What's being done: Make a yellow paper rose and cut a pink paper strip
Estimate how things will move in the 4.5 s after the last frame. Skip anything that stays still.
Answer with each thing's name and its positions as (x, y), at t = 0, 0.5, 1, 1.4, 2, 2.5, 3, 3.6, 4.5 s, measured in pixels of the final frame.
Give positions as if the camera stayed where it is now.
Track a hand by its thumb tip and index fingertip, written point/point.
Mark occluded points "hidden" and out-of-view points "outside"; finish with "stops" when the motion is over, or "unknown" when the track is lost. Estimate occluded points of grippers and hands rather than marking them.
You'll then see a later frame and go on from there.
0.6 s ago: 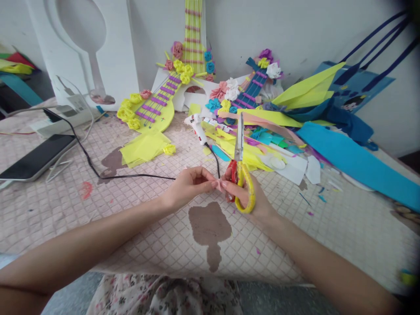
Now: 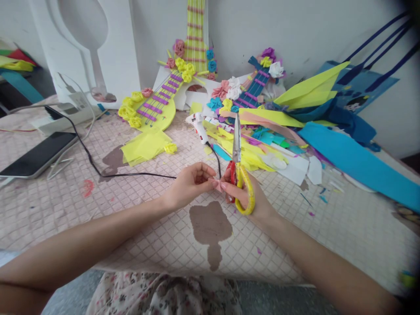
left hand: (221, 184)/(215, 177) (220, 186)/(215, 177) (220, 183)/(214, 175) (220, 182)/(215, 176) (220, 182)/(215, 176) (218, 178)/(213, 174) (222, 183)/(217, 186) (226, 188)/(222, 193) (226, 188)/(221, 189)

